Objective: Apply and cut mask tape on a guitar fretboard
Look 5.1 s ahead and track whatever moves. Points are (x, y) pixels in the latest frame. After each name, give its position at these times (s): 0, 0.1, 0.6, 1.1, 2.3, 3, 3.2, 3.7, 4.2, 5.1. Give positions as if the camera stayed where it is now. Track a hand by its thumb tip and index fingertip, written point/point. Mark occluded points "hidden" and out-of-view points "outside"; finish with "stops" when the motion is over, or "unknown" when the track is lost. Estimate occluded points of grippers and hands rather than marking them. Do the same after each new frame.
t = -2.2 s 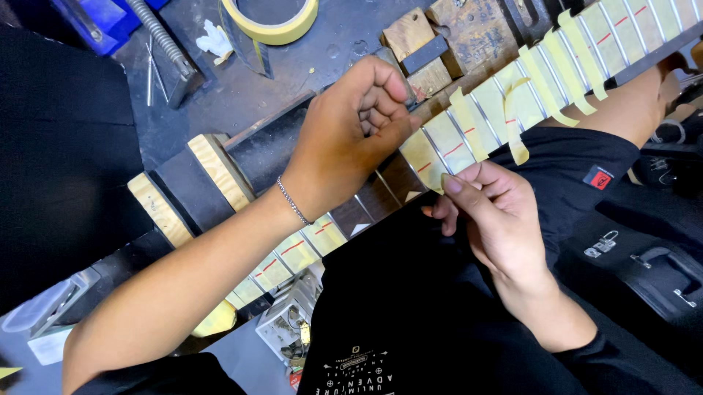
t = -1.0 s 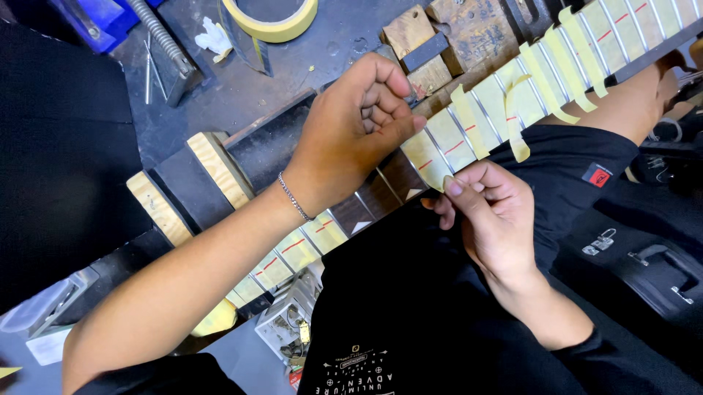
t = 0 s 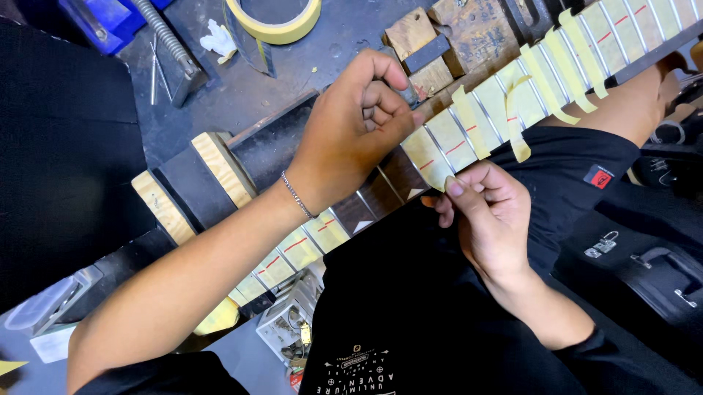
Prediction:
left hand: (422, 113)/(401, 95) (420, 115)/(401, 95) (420, 116)/(396, 87) (421, 116)/(396, 85) (420, 139)/(418, 120) (410, 134)/(412, 143) (382, 127)/(391, 144) (376, 124)/(385, 135) (378, 122)/(385, 135) (397, 142)/(398, 148)
right hand: (451, 182)/(454, 195) (452, 182)/(455, 196) (453, 181)/(456, 196) (453, 182)/(455, 195) (431, 188)/(423, 202) (476, 157)/(480, 137) (413, 142)/(445, 127) (409, 144)/(444, 140) (418, 157)/(436, 126) (452, 250)/(445, 185)

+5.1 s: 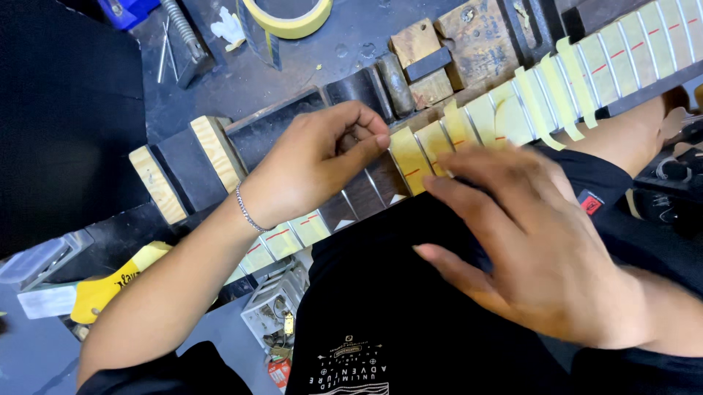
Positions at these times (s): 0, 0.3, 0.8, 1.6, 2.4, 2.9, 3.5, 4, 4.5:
left hand: (384, 141)/(385, 148) (397, 142)/(392, 150) (396, 141)/(391, 152) (380, 141)/(377, 157) (373, 144)/(372, 158) (377, 144)/(375, 158) (382, 137)/(376, 158) (378, 129)/(377, 141) (408, 163)/(412, 93)
right hand: (422, 251)/(421, 187) (424, 201)/(419, 206) (422, 199)/(425, 208) (418, 195)/(460, 225) (396, 142)/(459, 171) (408, 175)/(476, 210) (609, 157)/(587, 158) (693, 70)/(675, 88) (462, 218)/(476, 232)

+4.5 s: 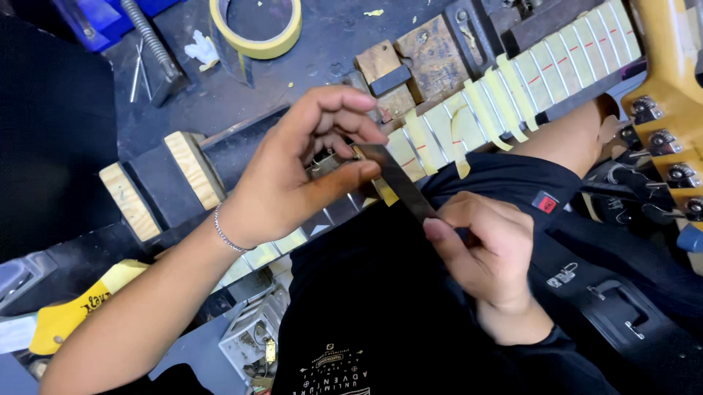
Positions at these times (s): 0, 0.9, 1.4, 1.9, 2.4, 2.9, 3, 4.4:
flat metal cutting blade: (398, 182) (403, 176) (402, 179) (406, 191) (404, 245) (421, 218) (420, 223) (431, 217)
left hand: (373, 168)/(373, 106) (353, 143)/(356, 108) (352, 142)/(354, 111) (353, 144)/(356, 113) (354, 144)/(356, 112) (389, 181)/(390, 181) (394, 184)/(392, 187) (393, 188)/(395, 184)
right hand: (427, 218)/(441, 231) (417, 195)/(410, 161) (420, 199)/(410, 168) (432, 212)/(419, 185) (436, 263)/(416, 240) (455, 238)/(442, 211) (446, 242)/(433, 218) (454, 232)/(443, 206)

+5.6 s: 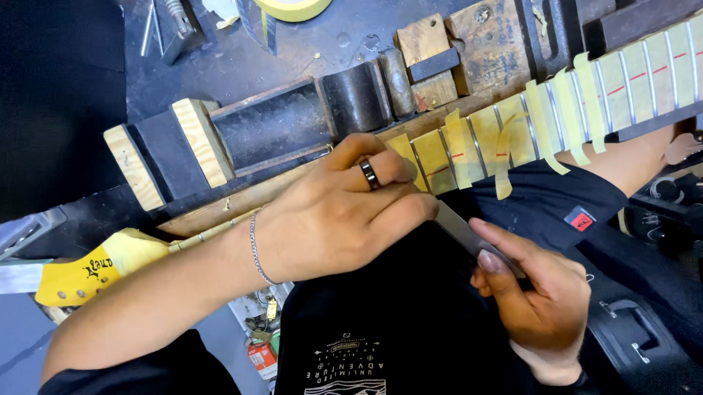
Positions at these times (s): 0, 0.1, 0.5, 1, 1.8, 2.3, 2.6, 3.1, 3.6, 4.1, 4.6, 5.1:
flat metal cutting blade: (466, 235) (463, 233) (459, 231) (443, 200) (436, 192) (436, 190) (430, 190) (428, 194) (426, 190) (423, 193) (439, 217) (424, 217)
thin masking tape offcut: hidden hidden hidden hidden hidden hidden hidden hidden (374, 176) (373, 179) (374, 180) (386, 184)
left hand: (418, 193)/(420, 205) (417, 190)/(415, 204) (397, 145)/(396, 150) (369, 135)/(387, 133) (377, 153)/(384, 145) (354, 124)/(364, 148) (371, 141)/(382, 135) (371, 144)/(367, 150) (351, 162)/(349, 169) (351, 171)/(344, 174) (363, 178)/(357, 170) (387, 181)/(381, 176)
right hand: (483, 249)/(477, 221) (484, 250)/(478, 221) (483, 248)/(477, 220) (464, 221)/(460, 187) (454, 210)/(448, 176) (455, 207)/(450, 174) (448, 209)/(445, 174) (446, 215)/(441, 181) (444, 210)/(439, 176) (444, 216)/(436, 182) (464, 241)/(456, 207) (439, 246)/(439, 212)

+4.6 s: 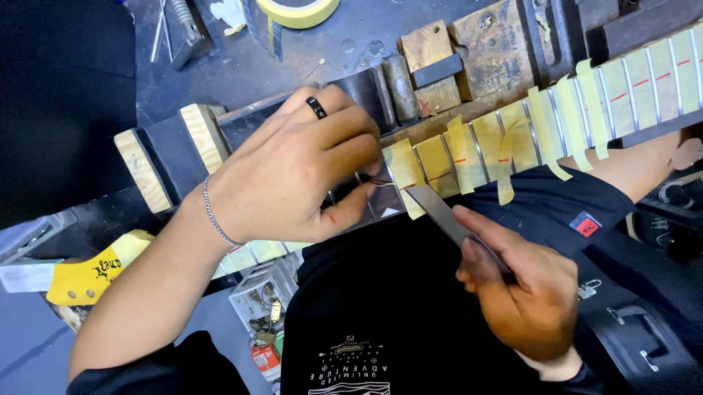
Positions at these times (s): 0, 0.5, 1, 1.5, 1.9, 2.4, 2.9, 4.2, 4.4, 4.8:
flat metal cutting blade: (445, 221) (430, 220) (433, 217) (425, 219) (425, 219) (428, 217) (427, 216) (421, 191) (420, 192) (452, 224)
thin masking tape offcut: (381, 183) (393, 188) (390, 185) (389, 183) hidden hidden hidden (364, 118) (364, 120) (332, 113)
left hand: (370, 182)/(364, 174) (393, 185)/(388, 180) (385, 172)/(388, 176) (384, 170)/(387, 174) (380, 170)/(387, 174) (376, 166)/(384, 172) (377, 160)/(383, 164) (339, 92)/(351, 107) (333, 95)/(347, 108) (323, 77)/(310, 113)
right hand: (470, 244)/(462, 211) (445, 249)/(445, 215) (446, 244)/(450, 209) (440, 247)/(439, 214) (438, 246)/(444, 212) (440, 245)/(446, 210) (439, 243)/(444, 208) (437, 224)/(440, 185) (437, 223)/(440, 185) (469, 250)/(471, 215)

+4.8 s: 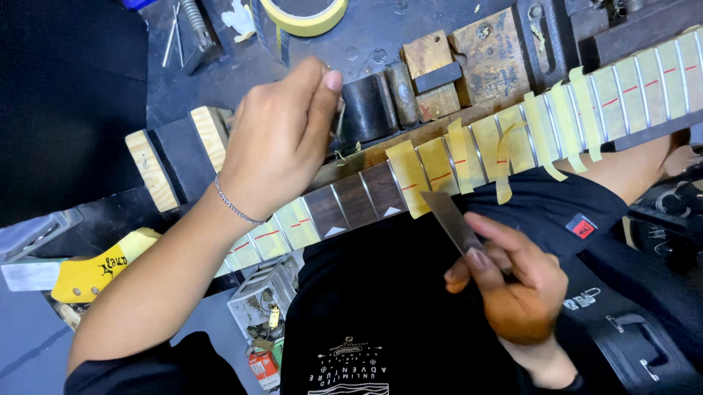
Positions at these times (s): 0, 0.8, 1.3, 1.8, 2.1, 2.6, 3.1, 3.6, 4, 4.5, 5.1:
flat metal cutting blade: (453, 224) (429, 218) (432, 222) (438, 225) (425, 215) (527, 211) (562, 165) (571, 172) (563, 178) stops
thin masking tape offcut: (339, 114) (381, 128) (378, 128) (383, 134) (386, 142) hidden hidden hidden hidden hidden hidden
left hand: (331, 79)/(318, 114) (379, 144)/(383, 125) (378, 145)/(381, 126) (383, 152)/(387, 133) (390, 163)/(393, 137) (440, 204)/(441, 124) (438, 180)/(411, 111) (353, 111)/(370, 111) (370, 131)/(336, 142) (270, 137)/(317, 82) (270, 209)/(297, 195)
right hand: (469, 249)/(471, 215) (442, 244)/(443, 210) (446, 249)/(447, 215) (452, 251)/(453, 218) (442, 248)/(444, 214) (536, 240)/(547, 206) (565, 179)/(573, 159) (578, 169)/(606, 166) (678, 213)/(688, 200) (442, 259)/(440, 252) (352, 283)/(348, 278)

